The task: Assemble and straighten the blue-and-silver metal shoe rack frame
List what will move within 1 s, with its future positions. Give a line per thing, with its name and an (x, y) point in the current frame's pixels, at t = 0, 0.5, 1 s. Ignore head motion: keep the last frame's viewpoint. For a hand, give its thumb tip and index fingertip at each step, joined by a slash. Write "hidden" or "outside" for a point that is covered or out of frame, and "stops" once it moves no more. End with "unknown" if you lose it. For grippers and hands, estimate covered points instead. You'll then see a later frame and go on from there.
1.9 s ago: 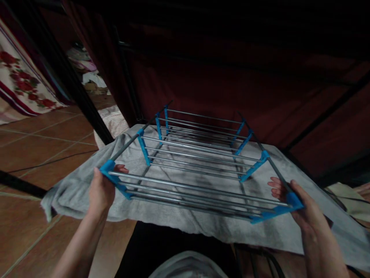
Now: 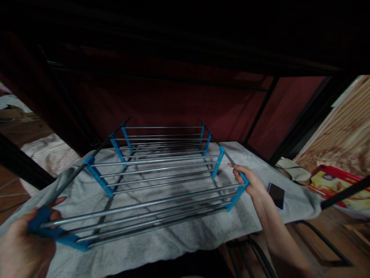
right hand: (234, 168)/(230, 166) (251, 204)/(248, 203) (219, 235)/(214, 222)

